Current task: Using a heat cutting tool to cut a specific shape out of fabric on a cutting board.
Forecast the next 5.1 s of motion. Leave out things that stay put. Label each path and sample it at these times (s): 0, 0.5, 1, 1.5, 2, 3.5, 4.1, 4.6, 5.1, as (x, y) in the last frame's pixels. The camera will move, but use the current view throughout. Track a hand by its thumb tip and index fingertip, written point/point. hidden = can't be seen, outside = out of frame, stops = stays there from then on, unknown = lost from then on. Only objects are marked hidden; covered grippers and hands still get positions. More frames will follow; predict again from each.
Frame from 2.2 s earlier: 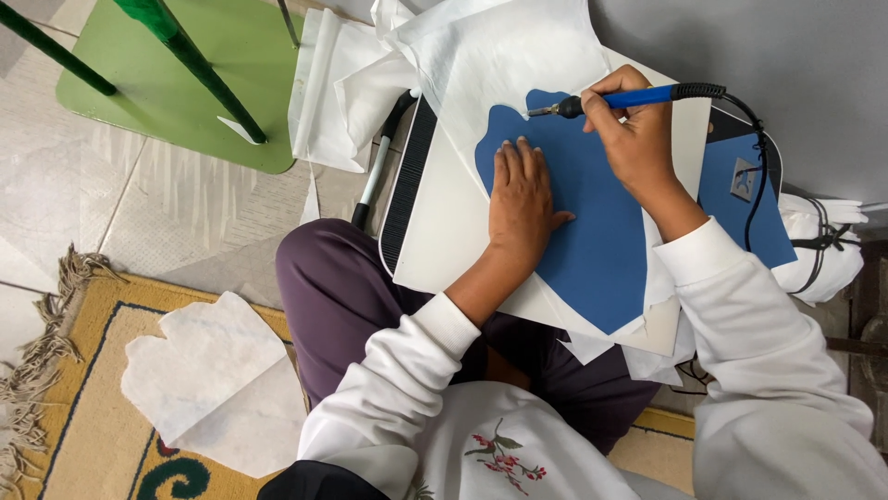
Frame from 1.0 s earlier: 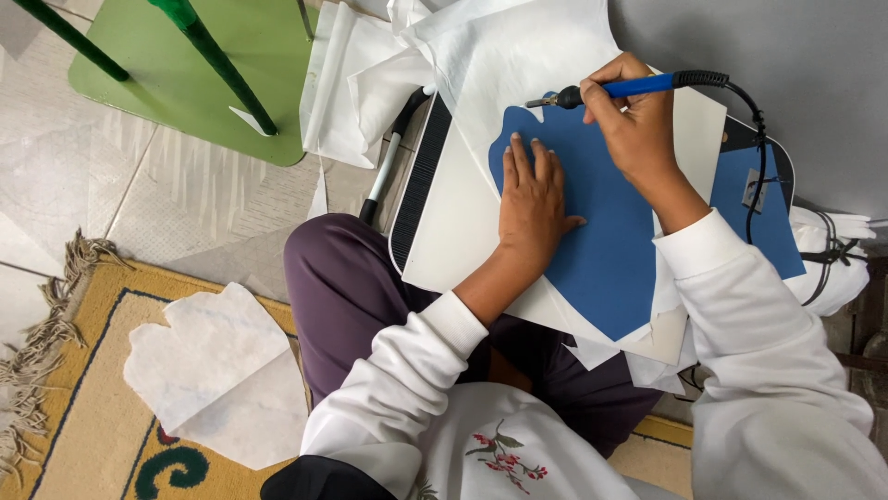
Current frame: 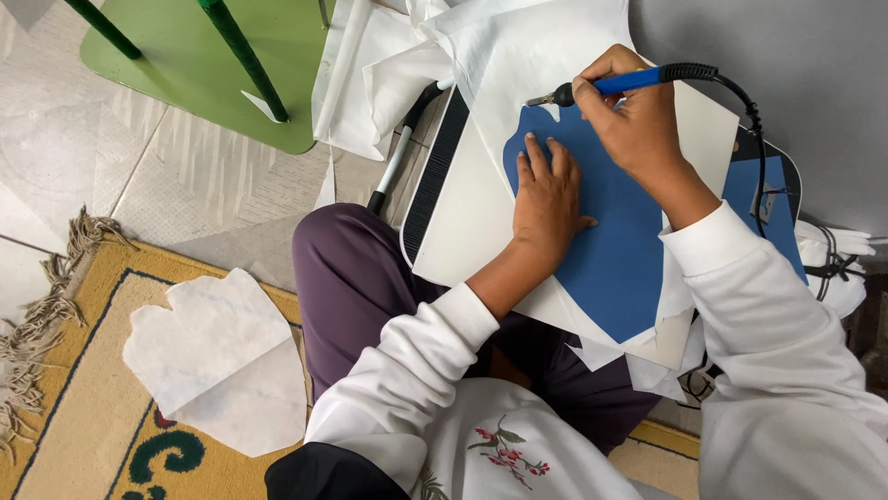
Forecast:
blue and black heat cutting tool: (622, 83) (612, 84) (603, 93) (590, 102) (580, 112) (581, 155) (584, 157) (721, 167) (699, 191)
left hand: (594, 223)/(567, 149) (594, 221)/(566, 149) (593, 220)/(566, 147) (592, 218)/(565, 146) (590, 216)/(571, 140) (588, 209)/(573, 147) (585, 205)/(569, 148) (586, 215)/(568, 148) (514, 155)/(540, 150)
right hand: (578, 80)/(579, 91) (568, 83)/(573, 96) (564, 94)/(567, 105) (554, 103)/(561, 115) (546, 116)/(553, 125) (542, 157)/(549, 161) (544, 159)/(549, 165) (719, 147)/(709, 143) (700, 170)/(692, 168)

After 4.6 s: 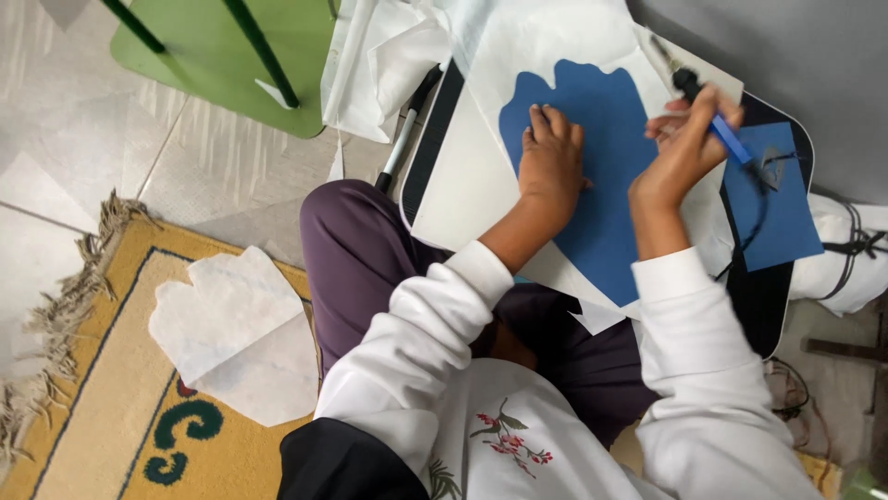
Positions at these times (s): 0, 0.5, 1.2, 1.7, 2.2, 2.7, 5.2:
blue and black heat cutting tool: (713, 118) (695, 147) (586, 189) (569, 186) (569, 196) (575, 205) (668, 269)
left hand: (587, 185)/(566, 117) (513, 126)/(539, 120) (511, 133)/(535, 115) (512, 134)/(534, 118) (509, 134)/(533, 118) (514, 134)/(533, 120) (500, 185)/(522, 115)
right hand: (709, 97)/(701, 95) (694, 125)/(687, 124) (558, 167)/(562, 161) (542, 164)/(546, 159) (539, 173)/(546, 169) (544, 182)/(549, 179) (646, 249)/(639, 248)

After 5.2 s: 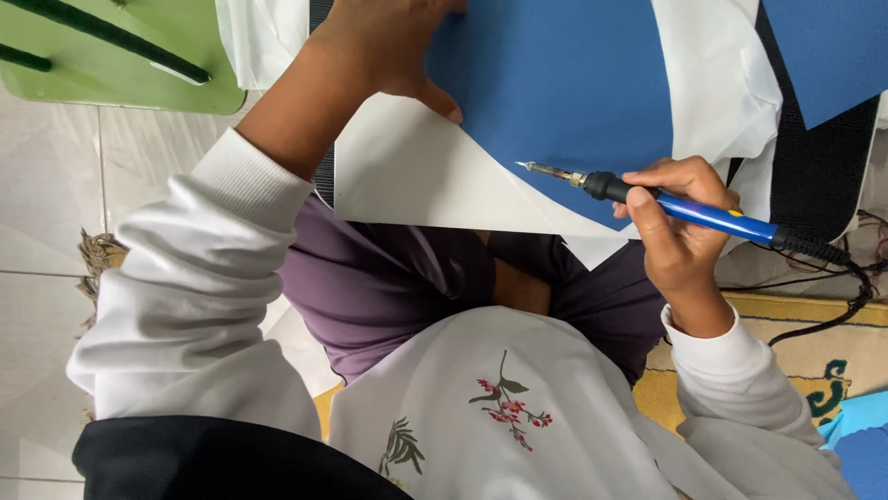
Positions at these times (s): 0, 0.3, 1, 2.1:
blue and black heat cutting tool: (673, 206) (671, 202) (823, 136) (819, 39)
right hand: (636, 186)/(632, 179) (636, 182)/(631, 176) (820, 118)/(807, 113) (859, 27)/outside

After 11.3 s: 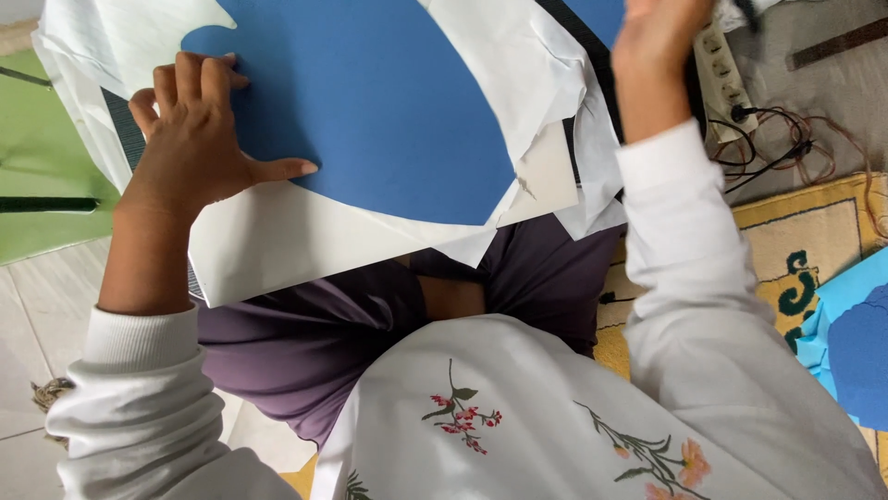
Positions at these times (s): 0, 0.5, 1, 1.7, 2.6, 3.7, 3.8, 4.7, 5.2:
blue and black heat cutting tool: hidden (632, 189) (597, 213) (640, 187) (618, 171) (643, 129) (640, 136) (637, 134) (649, 119)
left hand: (312, 174)/(234, 83) (302, 161)/(349, 135) (362, 171)/(357, 132) (443, 181)/(354, 116) (441, 185)/(352, 125) stops

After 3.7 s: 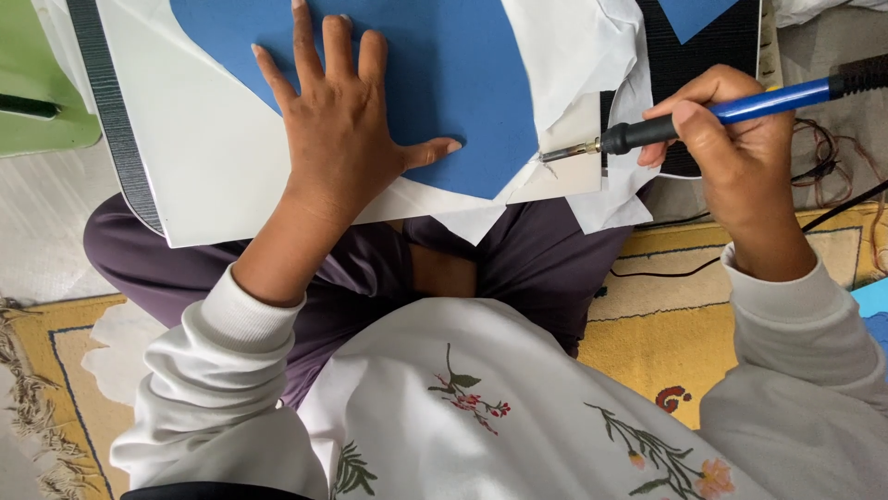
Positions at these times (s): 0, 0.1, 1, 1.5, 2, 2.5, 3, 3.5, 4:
blue and black heat cutting tool: (715, 115) (709, 123) (705, 121) (722, 104) outside outside outside stops
left hand: (459, 149)/(368, 58) (459, 149)/(368, 58) (460, 151)/(367, 61) (461, 150)/(368, 59) (458, 148)/(375, 46) (464, 145)/(372, 46) (461, 149)/(373, 47) (324, 40)/(279, 0) outside
right hand: (674, 102)/(655, 118) (671, 105)/(653, 123) (668, 107)/(651, 122) (690, 92)/(671, 105) outside outside outside (439, 19)/outside (271, 86)/(247, 11)

